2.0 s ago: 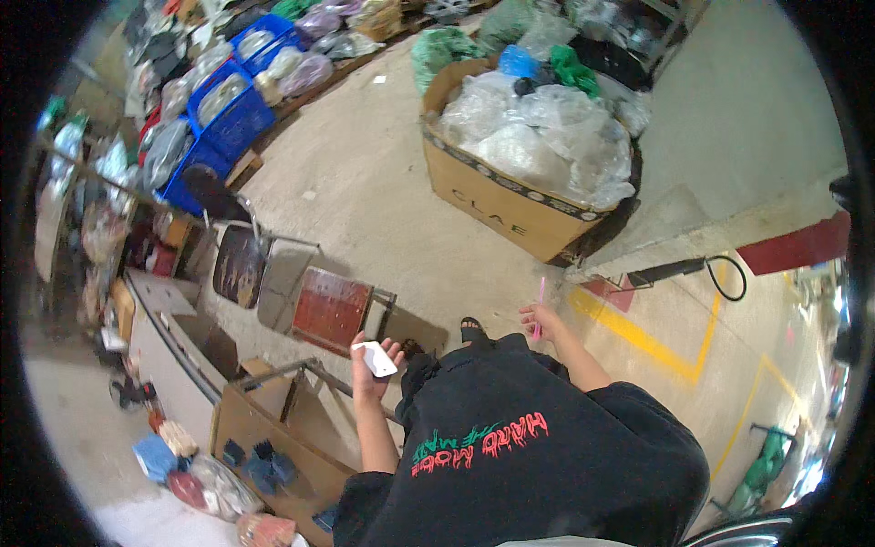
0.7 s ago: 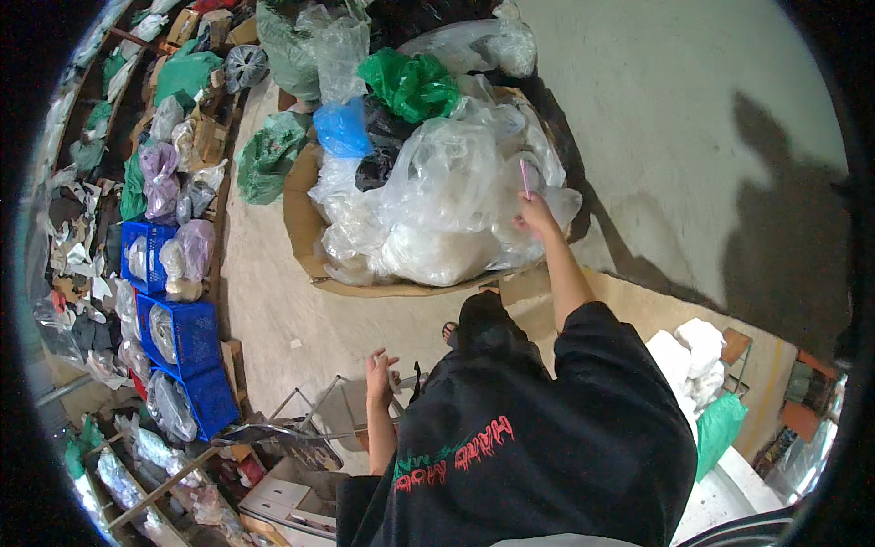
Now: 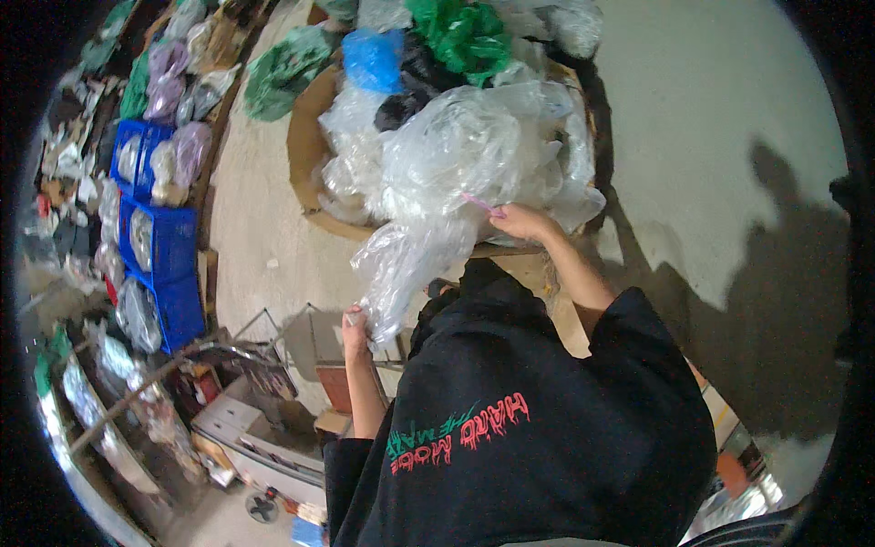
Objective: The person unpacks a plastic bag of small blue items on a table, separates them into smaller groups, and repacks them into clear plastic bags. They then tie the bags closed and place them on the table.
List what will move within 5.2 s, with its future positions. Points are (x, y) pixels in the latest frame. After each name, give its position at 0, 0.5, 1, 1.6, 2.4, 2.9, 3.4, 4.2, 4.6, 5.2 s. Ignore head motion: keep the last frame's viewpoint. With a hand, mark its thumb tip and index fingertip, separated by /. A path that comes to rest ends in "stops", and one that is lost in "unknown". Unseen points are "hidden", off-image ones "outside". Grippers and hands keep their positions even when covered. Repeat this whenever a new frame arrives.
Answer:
pink pen: (481, 205) (479, 183) (509, 153) (375, 444) (365, 509) (370, 531) (375, 522) (399, 520) (420, 512) (421, 531)
stack of white paper tags: hidden hidden hidden hidden (469, 490) (436, 526) hidden hidden hidden (495, 515)
clear plastic bag with blue print: (406, 267) (390, 358) (406, 317) (422, 395) (442, 474) (453, 526) (447, 511) (493, 515) (503, 504) (490, 506)
plain clear plastic bag: hidden hidden hidden (322, 372) (434, 493) (429, 529) (442, 517) (481, 531) stops
left hand: (363, 311)/(359, 308) (392, 381)/(385, 376) (397, 340)/(391, 321) (385, 391)/(366, 376) (462, 490)/(464, 488) (431, 525)/(436, 527) (446, 525)/(462, 527) (533, 544)/(531, 532) (519, 522)/(529, 517) (487, 515)/(490, 513)
right hand: (484, 226)/(487, 225) (472, 197)/(484, 197) (486, 147)/(490, 151) (396, 426)/(392, 424) (378, 498)/(380, 500) (378, 526)/(372, 523) (379, 513)/(384, 511) (400, 513)/(399, 510) (417, 504)/(420, 500) (382, 525)/(388, 535)

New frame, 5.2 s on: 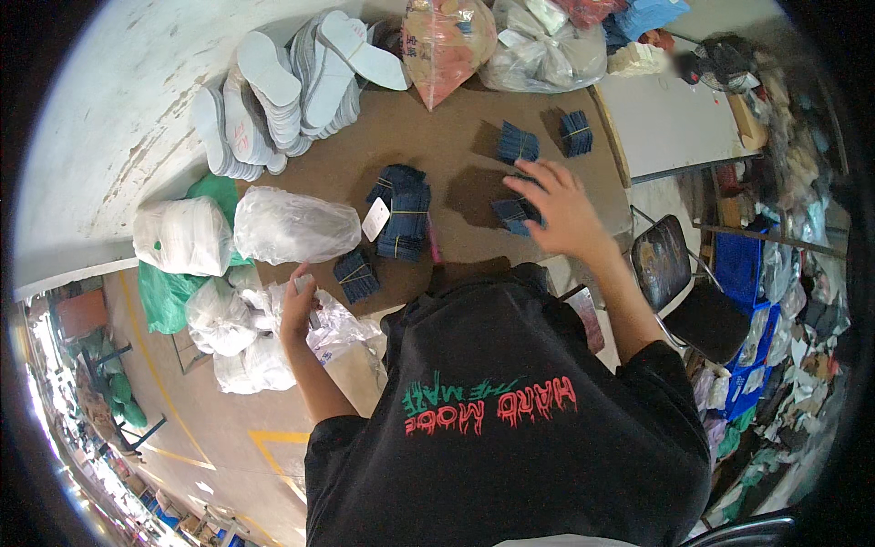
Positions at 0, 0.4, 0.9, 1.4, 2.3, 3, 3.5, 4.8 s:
stack of white paper tags: (302, 284) (289, 300) (325, 335) (365, 370) hidden (497, 235) (496, 240) (460, 319)
clear plastic bag with blue print: (332, 323) (338, 326) (364, 317) (385, 327) (435, 299) (436, 270) (436, 270) (438, 343)
blue fabric bundle with small white label: (576, 133) (576, 133) (576, 133) (576, 133) (576, 133) (567, 133) (551, 140) (563, 183)
banded bundle of blue fabric pieces: (517, 213) (537, 202) stops
left hand: (314, 280)/(308, 265) (298, 292)/(288, 275) (312, 312)/(298, 297) (343, 352)/(320, 341) (432, 265)/(401, 246) (508, 226)/(489, 226) (508, 229)/(488, 227) (467, 315)/(453, 315)
right hand: (532, 220)/(513, 185) (561, 214)/(551, 183) (540, 215)/(533, 179) (559, 170)/(552, 153) (589, 151)/(597, 123) (568, 141)/(582, 127) (553, 150)/(564, 134) (520, 158)/(515, 121)

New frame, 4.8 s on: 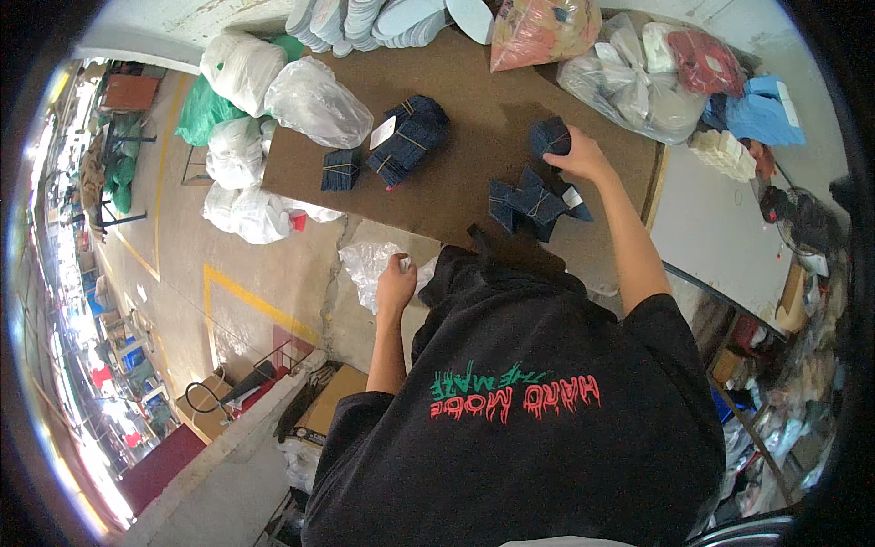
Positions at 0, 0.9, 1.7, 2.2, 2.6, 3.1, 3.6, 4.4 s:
clear plastic bag with blue print: (372, 271) (316, 232) (279, 162) (310, 161) (311, 167) (303, 174) (288, 184) (308, 124)
banded bundle of blue fabric pieces: (550, 138) (430, 195) (335, 191) (360, 212) (370, 212) (454, 171) (433, 178) (377, 168)
left hand: (411, 264)/(402, 257) (308, 236)/(319, 226) (317, 192)/(330, 174) (335, 201)/(352, 198) (342, 211)/(355, 200) (329, 188)/(322, 174) (364, 192)/(332, 183) (319, 198)/(333, 149)
right hand: (547, 159)/(567, 127) (423, 207)/(459, 187) (342, 218)/(356, 172) (348, 220)/(384, 200) (358, 220)/(398, 201) (444, 183)/(485, 165) (430, 165)/(411, 126) (359, 184)/(378, 140)

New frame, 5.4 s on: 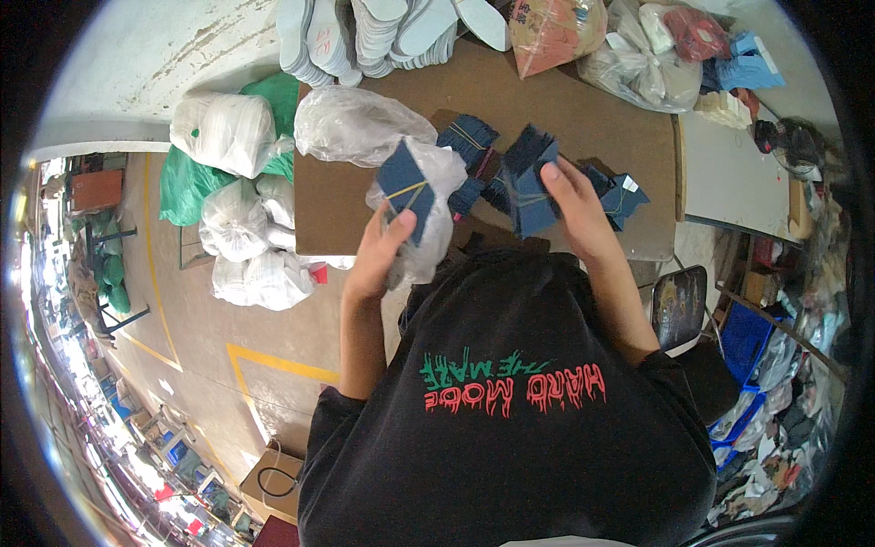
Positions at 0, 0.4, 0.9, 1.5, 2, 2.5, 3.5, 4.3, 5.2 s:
stack of white paper tags: hidden hidden hidden (300, 269) (295, 259) (294, 258) (221, 269) (274, 258) (369, 197)
clear plastic bag with blue print: (431, 205) (404, 223) (406, 240) (349, 234) (349, 220) (355, 225) (320, 203) (371, 199) (415, 189)
banded bundle of blue fabric pieces: (405, 189) (372, 224) (389, 203) (365, 200) stops
banded bundle of blue fabric pieces: (530, 181) (504, 193) (518, 178) (506, 180) (533, 156) (529, 158) (529, 158) (545, 163) (563, 174)
left hand: (405, 214)/(413, 196) (379, 231)/(378, 239) (386, 220)/(375, 209) (292, 219)/(298, 200) (279, 208)/(289, 186) (281, 204)/(290, 180) (177, 260)/(174, 221) (259, 212)/(240, 188) (397, 197)/(391, 183)
right hand: (546, 163)/(523, 160) (493, 185)/(499, 194) (457, 211)/(466, 180) (498, 204)/(521, 159) (526, 189)/(538, 161) (533, 203)/(535, 197) (481, 196)/(486, 180) (524, 193)/(534, 154) (473, 214)/(467, 173)

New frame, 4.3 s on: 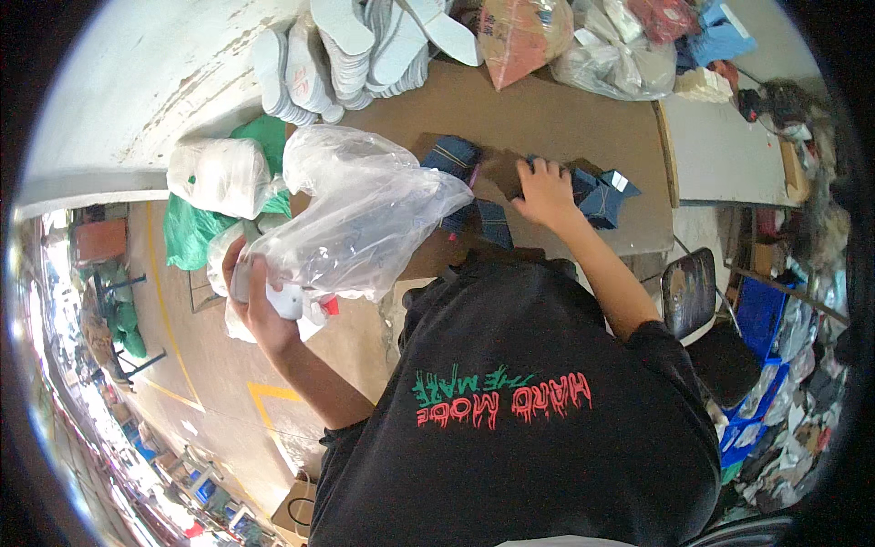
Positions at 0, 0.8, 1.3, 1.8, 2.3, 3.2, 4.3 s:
stack of white paper tags: (278, 298) (361, 230) (320, 239) hidden hidden hidden (481, 164)
clear plastic bag with blue print: (362, 232) (404, 217) (403, 204) (438, 210) (433, 216) (466, 210) (531, 195)
banded bundle of blue fabric pieces: (530, 172) (546, 182) (518, 181) (519, 163) (474, 236) hidden hidden
left hand: (258, 256)/(238, 236) (388, 227)/(381, 213) (333, 228)/(331, 204) (427, 257)/(460, 230) (410, 272)/(422, 233) (388, 257)/(401, 204) (496, 185)/(498, 106)
right hand: (515, 205)/(520, 164) (463, 234)/(452, 195) (525, 196)/(517, 165) (561, 136)/(475, 128) (484, 216)/(458, 208) (588, 201)/(591, 161) (597, 179)/(628, 167)

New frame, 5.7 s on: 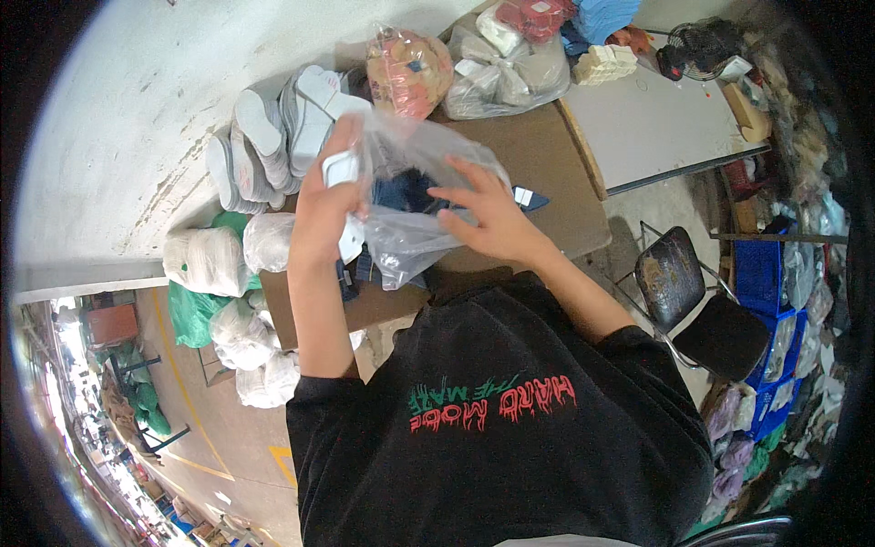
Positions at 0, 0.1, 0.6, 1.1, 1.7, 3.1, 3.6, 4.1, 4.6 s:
stack of white paper tags: (342, 171) (348, 196) (379, 243) (369, 193) (503, 197) (532, 150) stops
clear plastic bag with blue print: (424, 196) (421, 209) (441, 223) (457, 165) (501, 215) (510, 192) stops
plain clear plastic bag: (271, 242) (271, 242) (271, 242) (271, 242) (271, 242) (297, 231) (332, 217) (295, 217) (304, 238)
blue fabric bundle with small white label: (526, 200) (524, 196) (505, 175) (489, 167) hidden hidden hidden hidden hidden
banded bundle of blue fabric pieces: (407, 193) (420, 204) (440, 223) (471, 176) hidden hidden hidden hidden hidden
left hand: (365, 193)/(356, 128) (369, 206)/(352, 149) (405, 240)/(377, 185) (392, 193)/(378, 120) (457, 229)/(431, 205) (245, 270)/(258, 252) (301, 285)/(306, 265) (276, 285)/(258, 271) (358, 284)/(315, 282)
right hand: (450, 214)/(447, 179) (483, 195)/(480, 172) (512, 196)/(507, 166) (520, 182)/(503, 177) (528, 195)/(523, 191) (333, 200)/(322, 186) (336, 232)/(327, 217) (362, 211)/(355, 201) (381, 229)/(364, 207)

